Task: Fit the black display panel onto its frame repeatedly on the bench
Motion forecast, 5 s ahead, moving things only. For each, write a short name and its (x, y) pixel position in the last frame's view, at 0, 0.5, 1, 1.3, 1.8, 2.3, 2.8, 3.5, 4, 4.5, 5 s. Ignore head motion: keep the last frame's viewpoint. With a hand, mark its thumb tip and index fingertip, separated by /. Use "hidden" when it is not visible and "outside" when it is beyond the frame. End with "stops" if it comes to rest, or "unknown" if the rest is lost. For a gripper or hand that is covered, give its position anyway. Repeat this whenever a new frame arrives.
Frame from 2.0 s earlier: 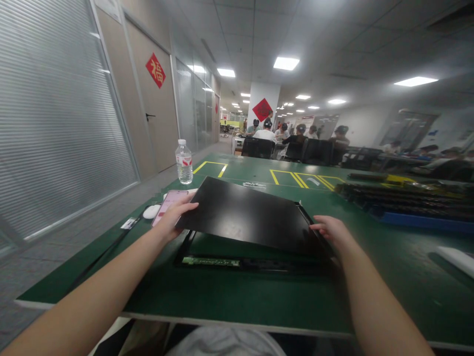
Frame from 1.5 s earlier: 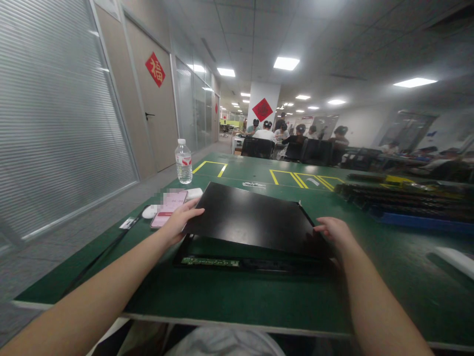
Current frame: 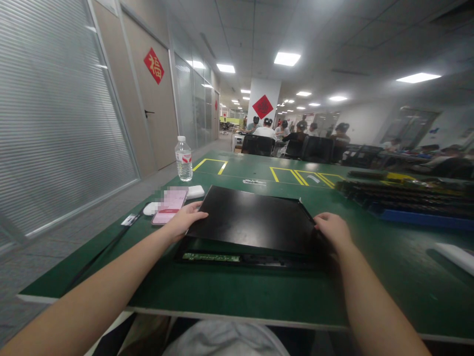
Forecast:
left hand: (211, 216)/(211, 203) (211, 216)/(210, 204) (211, 216)/(207, 206) (210, 216)/(207, 206) (209, 215)/(209, 206) (208, 215)/(208, 206) (208, 213)/(209, 204) (208, 214)/(209, 210) (207, 219)/(208, 218) (206, 220)/(205, 215) (206, 221)/(205, 215)

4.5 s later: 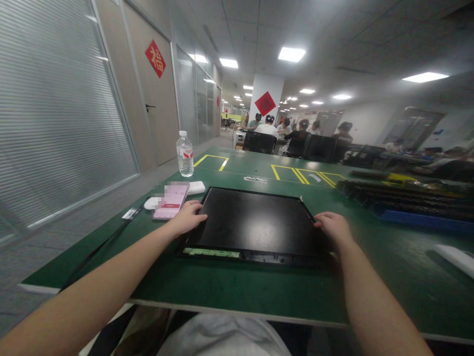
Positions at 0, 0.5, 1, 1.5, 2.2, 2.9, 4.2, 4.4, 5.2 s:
left hand: (207, 216)/(206, 211) (206, 216)/(205, 211) (207, 216)/(205, 210) (207, 217)/(204, 210) (207, 217)/(204, 210) (201, 245)/(216, 219) (208, 232)/(216, 218) (205, 219)/(208, 209) (202, 217)/(210, 204)
right hand: (318, 218)/(315, 218) (318, 218)/(314, 218) (318, 218)/(315, 219) (318, 219)/(314, 219) (318, 219)/(314, 219) (307, 224)/(300, 219) (309, 220)/(304, 217) (316, 222)/(311, 220) (315, 227)/(308, 223)

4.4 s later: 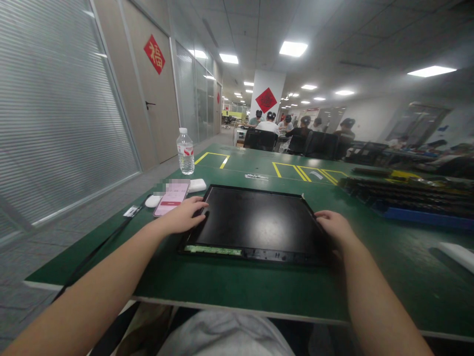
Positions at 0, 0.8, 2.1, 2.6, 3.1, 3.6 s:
left hand: (206, 217)/(209, 207) (203, 214)/(211, 201) (212, 209)/(212, 197) stops

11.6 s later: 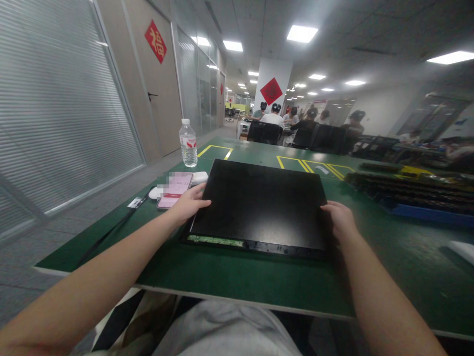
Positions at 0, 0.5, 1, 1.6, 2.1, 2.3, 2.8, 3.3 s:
left hand: (215, 204)/(215, 183) (215, 205)/(216, 189) (214, 206)/(212, 198) (212, 208)/(208, 203) stops
right hand: (320, 208)/(323, 202) (320, 208)/(323, 202) (319, 211)/(321, 205) (319, 212)/(319, 212) (317, 210)/(317, 210) (316, 210)/(316, 209) unknown

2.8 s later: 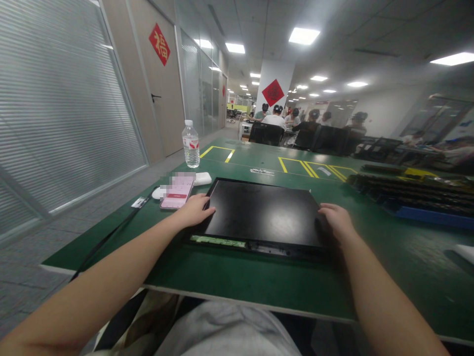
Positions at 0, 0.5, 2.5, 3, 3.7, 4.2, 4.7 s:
left hand: (215, 208)/(213, 203) (215, 209)/(212, 204) (215, 209)/(212, 202) (209, 232)/(222, 207) (205, 231)/(224, 212) (211, 207)/(213, 201) (209, 205)/(214, 196)

